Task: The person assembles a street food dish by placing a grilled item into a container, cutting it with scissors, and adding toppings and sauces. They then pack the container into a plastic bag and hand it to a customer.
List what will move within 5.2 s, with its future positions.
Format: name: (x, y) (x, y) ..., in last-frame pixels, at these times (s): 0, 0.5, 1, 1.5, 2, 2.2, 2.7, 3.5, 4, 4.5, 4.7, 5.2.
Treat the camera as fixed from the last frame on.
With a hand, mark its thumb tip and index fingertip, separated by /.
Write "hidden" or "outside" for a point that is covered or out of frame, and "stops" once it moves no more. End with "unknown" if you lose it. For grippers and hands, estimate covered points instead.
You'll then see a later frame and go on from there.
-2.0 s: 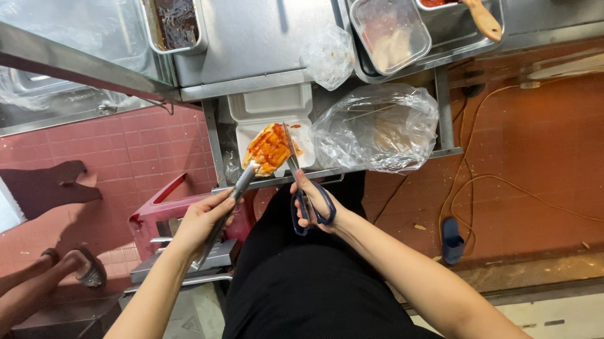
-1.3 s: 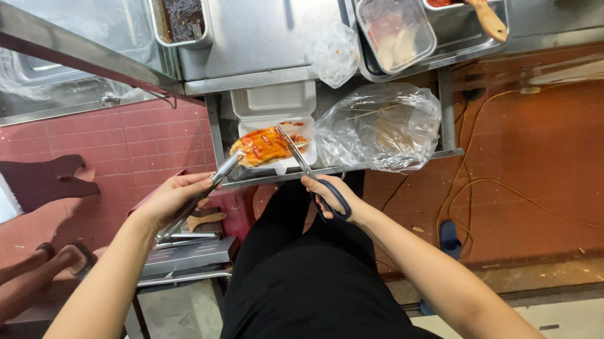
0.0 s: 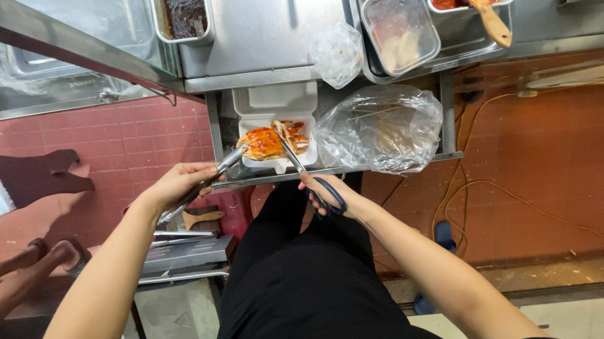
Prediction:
blue-handled scissors: (307, 175) (313, 175) (311, 174) (305, 174) (299, 173) (306, 175) (306, 175) (308, 176) (302, 174) (320, 180) (325, 174) (328, 174)
metal tongs: (202, 185) (204, 179) (208, 173) (242, 188) (255, 189) (250, 192) (225, 177) (251, 184) (240, 187) (230, 180) (234, 177) (235, 177)
left hand: (218, 170)/(227, 173) (218, 169)/(228, 173) (226, 159)/(234, 167) (250, 177)/(258, 171) (259, 181)/(265, 176) (256, 181)/(265, 181) (237, 170)/(247, 169) (259, 170)/(268, 174) (251, 171)/(260, 179) (242, 170)/(238, 160) (250, 169)/(239, 158) (247, 174)/(234, 161)
right hand: (303, 173)/(303, 191) (307, 178)/(309, 190) (300, 179)/(313, 190) (294, 171)/(304, 188) (291, 171)/(298, 187) (296, 176)/(305, 191) (294, 175)/(310, 191) (299, 177)/(308, 192) (291, 176)/(306, 191) (306, 184)/(321, 189) (318, 181)/(334, 182) (323, 185)/(336, 176)

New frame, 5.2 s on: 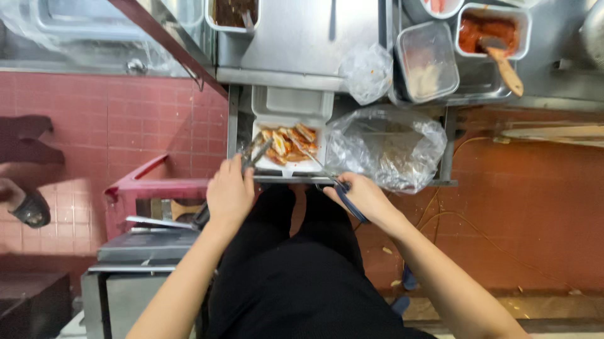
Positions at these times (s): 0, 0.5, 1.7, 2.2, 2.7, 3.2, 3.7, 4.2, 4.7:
blue-handled scissors: (334, 182) (352, 130) (344, 187) (328, 185) (330, 185) (325, 85) (337, 58) stops
metal tongs: (238, 171) (286, 145) (251, 160) (260, 161) (265, 160) (271, 157) (279, 162) (303, 141) (293, 142)
white foam clamshell container: (291, 124) (291, 124) (291, 124) (291, 124) (291, 124) (291, 124) (291, 124) (290, 127) (276, 131)
left hand: (251, 171)/(239, 156) (291, 162)/(280, 141) (254, 168)/(245, 152) (263, 171)/(256, 154) (269, 166)/(262, 147) (273, 170)/(264, 155) (277, 151)/(278, 141) (248, 124)/(241, 121) (228, 122)/(251, 125)
right hand: (326, 192)/(338, 185) (347, 156)/(361, 134) (331, 189)/(333, 179) (327, 183)/(314, 189) (328, 186)/(314, 193) (308, 117)/(332, 88) (292, 139)/(305, 116) (315, 169)/(317, 150) (316, 172)/(311, 154)

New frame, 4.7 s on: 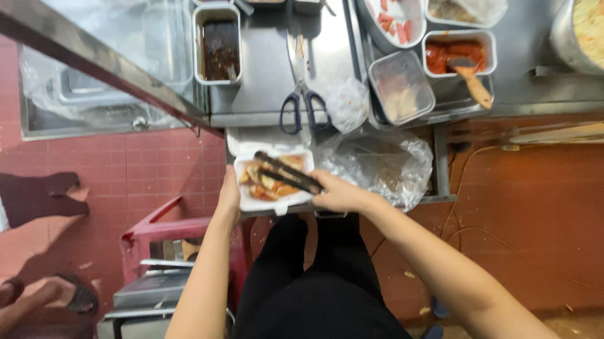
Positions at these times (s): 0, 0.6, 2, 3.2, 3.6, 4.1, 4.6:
metal tongs: (289, 173) (358, 117) (392, 11) outside (421, 21) (389, 19) (382, 6)
white foam clamshell container: (272, 165) (244, 204) (272, 24) outside outside outside outside
sauce-coated grilled bread: (271, 179) (254, 231) (286, 68) (321, 34) (328, 28) (296, 35) (297, 36)
bunch of sausage slices: hidden outside outside outside outside (300, 38) (300, 39)
left hand: (227, 161)/(249, 162) (198, 240)/(220, 222) (223, 78)/(248, 62) (263, 40)/(286, 26) (272, 37)/(295, 22) (238, 49)/(258, 31) (238, 51)/(259, 32)
right hand: (314, 201)/(308, 184) (377, 166)/(374, 133) (406, 39)/(410, 14) (443, 32)/outside (446, 50)/(440, 15) (401, 39)/(405, 30) (390, 30)/(393, 10)

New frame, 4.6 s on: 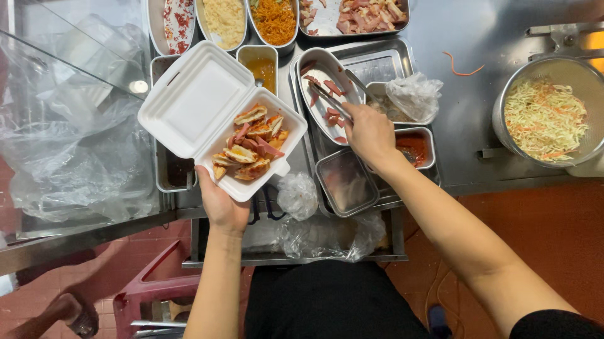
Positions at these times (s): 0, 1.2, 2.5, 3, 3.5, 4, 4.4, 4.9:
metal tongs: (333, 102) (316, 152) (285, 15) (288, 45) (276, 82) (240, 25) (242, 15) (307, 92)
white foam clamshell container: (223, 121) (234, 106) (217, 97) (224, 75) (221, 81) (214, 122) (215, 116) (216, 91)
sauce-coated grilled bread: (250, 144) (257, 129) (239, 120) (247, 96) (242, 104) (237, 140) (239, 134) (243, 115)
bunch of sausage slices: (257, 141) (255, 133) (241, 122) (252, 94) (258, 103) (251, 136) (252, 128) (256, 121)
pinch of orange shredded topping: hidden hidden (266, 3) (238, 15) (235, 107) (231, 147) (234, 144) (234, 127)
pinch of pale meat floss: hidden hidden hidden hidden hidden hidden (213, 0) (247, 85)
left hand: (197, 165)/(218, 140) (208, 149)/(232, 129) (185, 133)/(210, 116) (198, 110)/(222, 92) (194, 116)/(217, 98) (187, 157)/(210, 139) (190, 153)/(212, 135) (190, 137)/(214, 115)
right hand: (342, 122)/(344, 104) (340, 176)/(335, 144) (298, 34)/(297, 21) (315, 79)/(315, 53) (311, 104)/(301, 80) (260, 32)/(259, 31) (257, 30)/(252, 16) (323, 114)/(319, 79)

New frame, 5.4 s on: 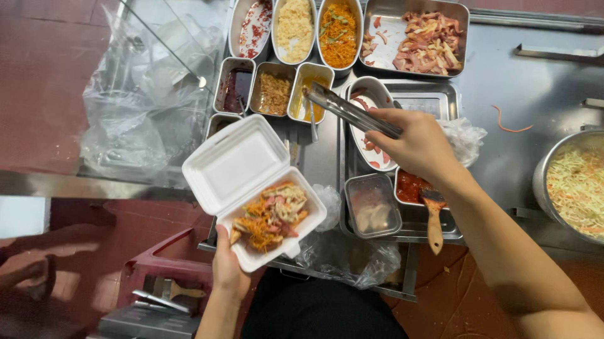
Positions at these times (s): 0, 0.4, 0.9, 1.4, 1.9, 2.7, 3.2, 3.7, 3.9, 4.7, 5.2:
metal tongs: (349, 111) (286, 84) (286, 101) (298, 85) (337, 127) (300, 45) (305, 53) (312, 43) (326, 49) (385, 135) (363, 123)
white foam clamshell container: (255, 192) (254, 193) (251, 186) (257, 162) (265, 116) (261, 138) (273, 136) (271, 132) (268, 123) (306, 108) (456, 161)
sauce-coated grilled bread: (270, 218) (272, 217) (271, 209) (277, 182) (284, 139) (279, 156) (291, 156) (288, 151) (286, 140) (320, 137) (455, 199)
bunch of sausage slices: (281, 224) (288, 224) (284, 213) (292, 185) hidden hidden hidden hidden hidden hidden hidden
pinch of orange shredded topping: (259, 227) (262, 230) (261, 222) (270, 193) (277, 149) (273, 165) (283, 166) (280, 159) (279, 148) (310, 146) (438, 202)
pinch of pale meat floss: (287, 201) (287, 198) (286, 190) (292, 164) (296, 117) (295, 138) (307, 137) (304, 131) (301, 122) (345, 120) (493, 198)
left hand: (219, 226)/(242, 211) (221, 235)/(245, 216) (219, 226)/(243, 206) (228, 197)/(249, 180) (239, 154)/(258, 136) (230, 170)/(251, 155) (242, 167)/(263, 153) (239, 165)/(261, 150) (240, 155)/(260, 138) (265, 141)/(290, 127) (402, 178)/(423, 174)
right hand: (370, 135)/(370, 113) (300, 94)/(303, 93) (305, 103)/(306, 97) (310, 97)/(308, 85) (356, 149)/(349, 117) (319, 54)/(312, 47) (322, 63)/(317, 57) (325, 56)/(321, 43) (342, 67)/(342, 46) (382, 161)/(386, 153) outside

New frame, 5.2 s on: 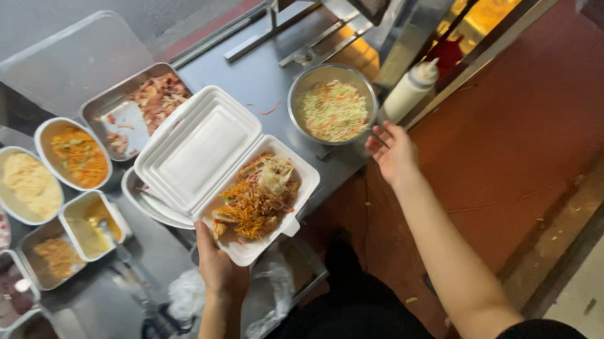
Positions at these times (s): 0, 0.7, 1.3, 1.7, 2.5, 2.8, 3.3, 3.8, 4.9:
white foam clamshell container: (227, 175) (306, 155) (326, 134) (326, 141) (328, 144) (319, 149) (311, 155) (313, 151) (330, 139)
sauce-coated grilled bread: (256, 197) (328, 175) (353, 152) (355, 160) (349, 165) (340, 167) (333, 172) (333, 170) (352, 164)
white mayonnaise squeeze bottle: (408, 92) (447, 129) (478, 115) (516, 104) (472, 110) (403, 101) (395, 98) (395, 98) hidden
red squeeze bottle: (445, 57) (445, 57) (445, 57) (445, 57) (445, 57) (445, 57) (422, 72) (489, 100) (488, 90)
pinch of orange shredded topping: (247, 210) (324, 182) hidden hidden hidden hidden hidden hidden hidden
pinch of pale meat floss: (275, 173) (345, 155) (367, 132) (370, 140) (367, 146) (355, 148) (348, 152) (350, 151) hidden
left hand: (200, 226)/(222, 201) (287, 189)/(298, 172) (317, 165)/(321, 149) (312, 171)/(327, 155) (307, 177)/(320, 162) (299, 182)/(311, 165) (295, 191)/(306, 174) (292, 184)/(307, 168) (308, 169)/(324, 156)
right hand: (392, 124)/(383, 122) (454, 132)/(435, 126) (447, 146)/(457, 125) (471, 136)/(486, 111) (472, 108)/(462, 103) (407, 87)/(383, 109) (427, 90)/(404, 104) (504, 90)/(457, 89) (439, 117)/(451, 92)

